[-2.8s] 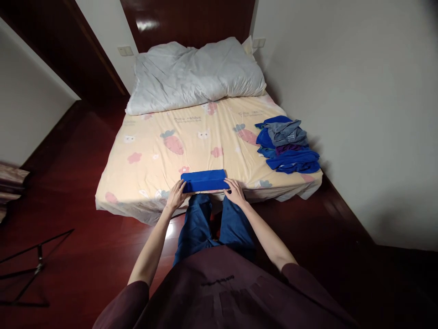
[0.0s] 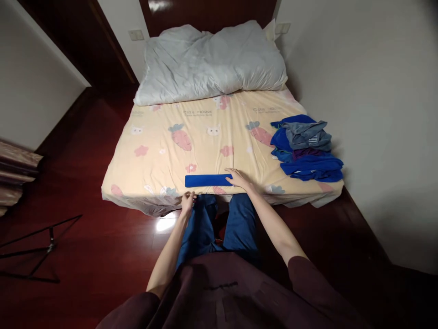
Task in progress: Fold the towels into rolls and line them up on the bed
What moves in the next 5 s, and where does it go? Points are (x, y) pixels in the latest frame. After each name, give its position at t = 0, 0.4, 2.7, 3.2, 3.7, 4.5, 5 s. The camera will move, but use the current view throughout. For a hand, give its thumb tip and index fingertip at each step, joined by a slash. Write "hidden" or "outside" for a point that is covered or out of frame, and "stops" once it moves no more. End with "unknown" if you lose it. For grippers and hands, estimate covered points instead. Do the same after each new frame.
bright blue folded towel: (209, 180) (206, 179) (123, 160) (135, 151) (131, 157) stops
gray-blue towel: (307, 135) (307, 135) (307, 135) (307, 135) (307, 135) (304, 132) (293, 143)
left hand: (191, 189)/(190, 189) (194, 173)/(194, 177) (112, 158)/(83, 153) (148, 164)/(146, 161) unknown

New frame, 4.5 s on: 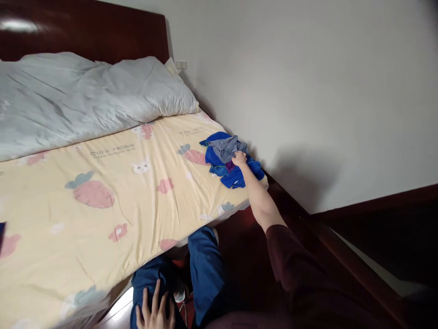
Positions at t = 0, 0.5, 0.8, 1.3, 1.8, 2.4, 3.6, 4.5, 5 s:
gray-blue towel: (229, 148) (223, 173) (195, 266) (189, 300) (180, 320) (178, 325) outside outside (114, 273)
left hand: (167, 304)/(169, 292) (167, 307)/(169, 295) outside/(158, 323) outside outside outside unknown
right hand: (233, 156)/(232, 153) (242, 147)/(241, 131) outside/(185, 315) outside outside outside (249, 302)/(251, 300) (252, 286)/(248, 281) (233, 183)/(229, 178)

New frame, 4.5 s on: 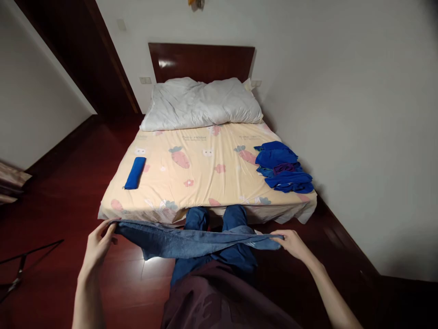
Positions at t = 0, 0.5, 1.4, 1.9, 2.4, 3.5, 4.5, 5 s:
gray-blue towel: (195, 241) (203, 180) (202, 208) (195, 152) (196, 171) (198, 176) stops
left hand: (118, 221)/(120, 218) (118, 165)/(120, 162) (125, 175)/(124, 176) (121, 142)/(121, 142) (150, 189)/(150, 191) (172, 196)/(176, 192) (177, 186)/(173, 180) (174, 188)/(171, 181)
right hand: (272, 235)/(269, 235) (280, 162)/(277, 159) (267, 169)/(269, 169) (260, 147)/(260, 145) (240, 179)/(241, 182) (220, 188)/(218, 183) (207, 185)/(209, 178) (223, 172)/(222, 171)

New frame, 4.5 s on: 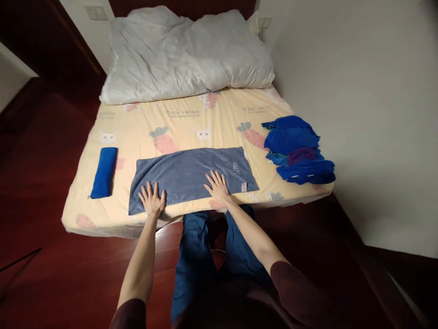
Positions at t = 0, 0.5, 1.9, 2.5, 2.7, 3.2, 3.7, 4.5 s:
gray-blue towel: (192, 175) (192, 175) hidden (177, 163) (177, 163) (177, 163) (193, 166) (193, 174)
left hand: (165, 189)/(158, 181) (161, 192)/(155, 183) (161, 192)/(156, 182) (161, 193)/(155, 183) (160, 193)/(155, 184) (152, 183)/(152, 180) (145, 160)/(146, 160) (152, 163)/(150, 156)
right hand: (205, 184)/(206, 173) (225, 164)/(223, 161) unknown

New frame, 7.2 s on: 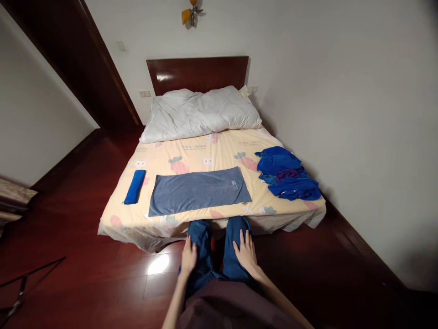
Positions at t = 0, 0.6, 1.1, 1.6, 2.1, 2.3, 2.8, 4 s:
gray-blue towel: (200, 191) (200, 191) (200, 191) (200, 191) (200, 190) (200, 189) (198, 180) (206, 182)
left hand: (190, 240)/(186, 233) (211, 220)/(209, 216) (203, 209)/(204, 204) (204, 208)/(206, 205) (205, 209)/(207, 207) (203, 207)/(206, 207) (193, 200)/(197, 204) (164, 167)/(163, 173)
right hand: (236, 241)/(241, 230) (235, 241)/(242, 229) (235, 236)/(238, 225) (201, 170)/(199, 169) (197, 171)/(199, 170) (197, 169)/(197, 166) (198, 154)/(202, 154) (246, 171)/(248, 164)

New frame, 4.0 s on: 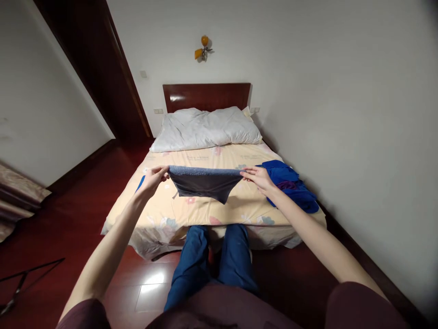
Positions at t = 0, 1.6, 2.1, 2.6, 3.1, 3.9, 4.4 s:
gray-blue towel: (205, 182) (205, 196) (206, 198) (206, 202) (207, 206) (206, 204) (206, 203)
left hand: (171, 167)/(170, 172) (186, 213)/(183, 217) (184, 215)/(182, 219) (187, 213)/(185, 214) (189, 185)/(188, 187) (192, 185)/(189, 187) (199, 183)/(197, 179)
right hand: (239, 174)/(242, 170) (224, 210)/(230, 213) (228, 214)/(235, 217) (228, 214)/(232, 214) unknown

